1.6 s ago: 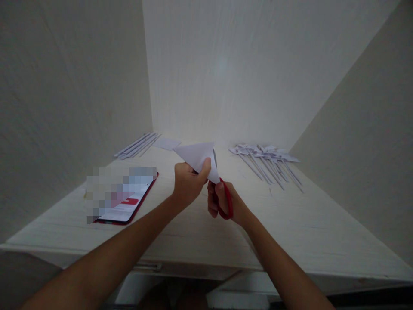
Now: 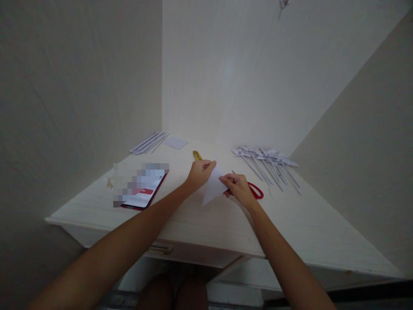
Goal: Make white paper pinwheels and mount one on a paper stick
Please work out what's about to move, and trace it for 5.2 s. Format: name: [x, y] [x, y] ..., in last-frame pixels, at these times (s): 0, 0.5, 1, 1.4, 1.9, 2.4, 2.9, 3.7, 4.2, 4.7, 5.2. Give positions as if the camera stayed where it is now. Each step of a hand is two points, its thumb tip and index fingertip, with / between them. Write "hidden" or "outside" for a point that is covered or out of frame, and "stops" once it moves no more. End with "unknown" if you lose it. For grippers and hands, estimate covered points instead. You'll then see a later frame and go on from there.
white paper square: [214, 186] [222, 171] [223, 175] [223, 175] [226, 172] [227, 171] [228, 171] [229, 174] stops
left hand: [217, 162]/[211, 174] [219, 167]/[220, 170] [222, 165]/[226, 175] [223, 169]/[227, 176] [228, 175]/[230, 171] [230, 178]/[232, 169] [229, 176]/[229, 177] [231, 175]/[229, 177] stops
right hand: [220, 178]/[220, 186] [227, 172]/[226, 173] [232, 173]/[223, 167] [233, 176]/[223, 168] [226, 174]/[224, 167] [231, 170]/[229, 166] [231, 171]/[231, 164] [230, 172]/[232, 170] [230, 172]/[233, 170] [230, 172]/[233, 170] [234, 169]/[231, 169]

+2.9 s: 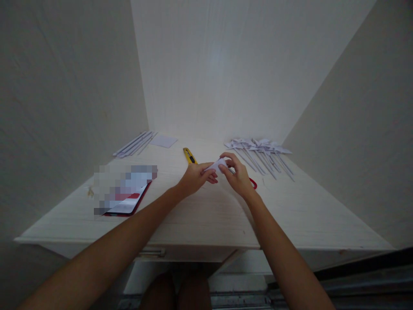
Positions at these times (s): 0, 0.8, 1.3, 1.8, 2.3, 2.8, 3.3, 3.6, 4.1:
white paper square: [217, 165] [219, 168] [218, 168] [218, 167] [219, 170] [220, 170] [218, 172] [218, 175] [214, 179]
left hand: [218, 170]/[220, 171] [220, 168]/[219, 171] [219, 168]/[218, 172] [219, 168]/[218, 172] [218, 166]/[216, 173] [217, 168]/[216, 175] [216, 167]/[216, 175] [214, 171]/[212, 181] [216, 172]/[207, 185]
right hand: [220, 165]/[220, 158] [219, 166]/[222, 163] [219, 165]/[222, 163] [219, 166]/[222, 163] [223, 162]/[221, 162] [224, 163]/[222, 165] [220, 165]/[220, 173] [218, 168]/[217, 176] [214, 180]/[216, 186]

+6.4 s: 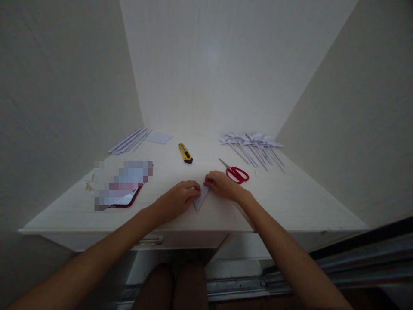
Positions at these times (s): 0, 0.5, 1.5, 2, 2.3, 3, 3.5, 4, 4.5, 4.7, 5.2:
white paper square: [201, 196] [201, 197] [201, 192] [196, 197] [197, 197] [202, 193] [199, 195] [193, 199] [199, 197] [200, 196] [202, 187]
left hand: [197, 194]/[203, 196] [193, 208]/[204, 199] [193, 215]/[206, 205] [196, 218]/[208, 206] [196, 216]/[207, 207] [202, 206]/[198, 205] [197, 218]/[205, 208] [195, 228]/[206, 209] [195, 232]/[207, 211] [195, 228]/[206, 211] [195, 193]/[202, 183]
right hand: [206, 184]/[207, 187] [205, 183]/[205, 186] [208, 183]/[204, 185] [204, 194]/[198, 186] [205, 192]/[201, 182] [208, 191]/[206, 180] [207, 192]/[205, 180] [202, 198]/[194, 188] [208, 186]/[203, 179] [211, 183]/[207, 176] [211, 186]/[205, 176]

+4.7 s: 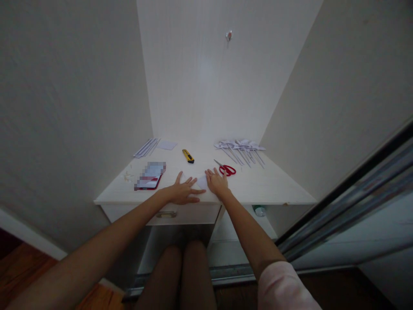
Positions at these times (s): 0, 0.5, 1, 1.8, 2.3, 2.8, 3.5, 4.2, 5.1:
white paper square: [201, 183] [202, 179] [203, 174] [201, 156] [203, 157] [203, 158] [201, 158] [200, 153] [202, 151]
left hand: [198, 201]/[205, 193] [197, 182]/[202, 176] [200, 172]/[203, 171] [205, 161]/[202, 157] [205, 162]/[203, 157] [203, 158]/[204, 159] unknown
right hand: [208, 175]/[205, 171] [208, 179]/[203, 172] [207, 175]/[202, 173] [207, 160]/[205, 153] [209, 159]/[207, 155] [209, 159]/[207, 156] [206, 159]/[206, 159] [210, 159]/[210, 160] [226, 171]/[229, 170]

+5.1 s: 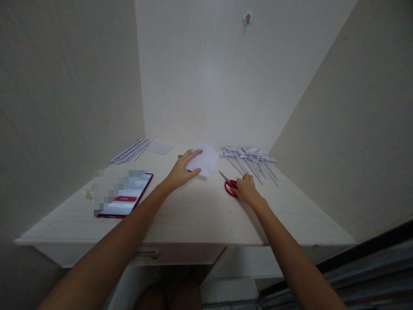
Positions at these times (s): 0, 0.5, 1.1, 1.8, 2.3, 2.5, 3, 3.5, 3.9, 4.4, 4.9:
white paper square: [203, 161] [209, 146] [191, 138] [196, 146] stops
red-handled scissors: [230, 184] [235, 169] [212, 171] [208, 179] stops
left hand: [200, 169]/[202, 151] [204, 158]/[208, 137] [189, 151]/[190, 128] [193, 156]/[197, 137] stops
right hand: [233, 188]/[236, 185] [230, 170]/[233, 174] [212, 167]/[203, 175] [212, 174]/[198, 186] [213, 173]/[197, 186] [212, 173]/[198, 187] [211, 173]/[201, 188] stops

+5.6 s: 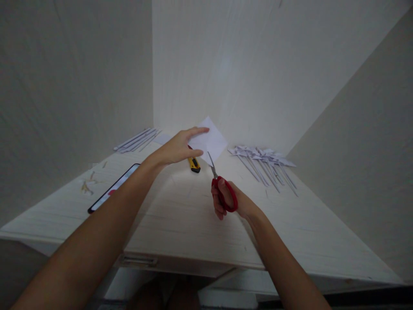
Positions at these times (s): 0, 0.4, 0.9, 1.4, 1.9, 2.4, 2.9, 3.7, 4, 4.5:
white paper square: [208, 141] [205, 142] [212, 171] [229, 163] [223, 154] [208, 143] [205, 136] [208, 136] stops
red-handled scissors: [219, 185] [223, 185] [248, 170] [247, 172] [246, 173] [229, 177] [231, 177] [237, 175] [236, 173] [233, 177]
left hand: [203, 153]/[210, 130] [201, 152]/[205, 131] [202, 173]/[216, 165] [207, 145]/[206, 154] [215, 160]/[214, 164] [202, 146]/[197, 151] [199, 142]/[196, 147] [199, 142]/[196, 147] [202, 141]/[198, 147] [202, 141]/[199, 147]
right hand: [220, 177]/[215, 196] [226, 183]/[217, 196] [233, 170]/[241, 173] [234, 172]/[241, 173] [233, 168]/[236, 171] [223, 180]/[223, 182] [221, 183]/[228, 178] [223, 179]/[233, 179] [226, 171]/[235, 173] [228, 172]/[220, 177]

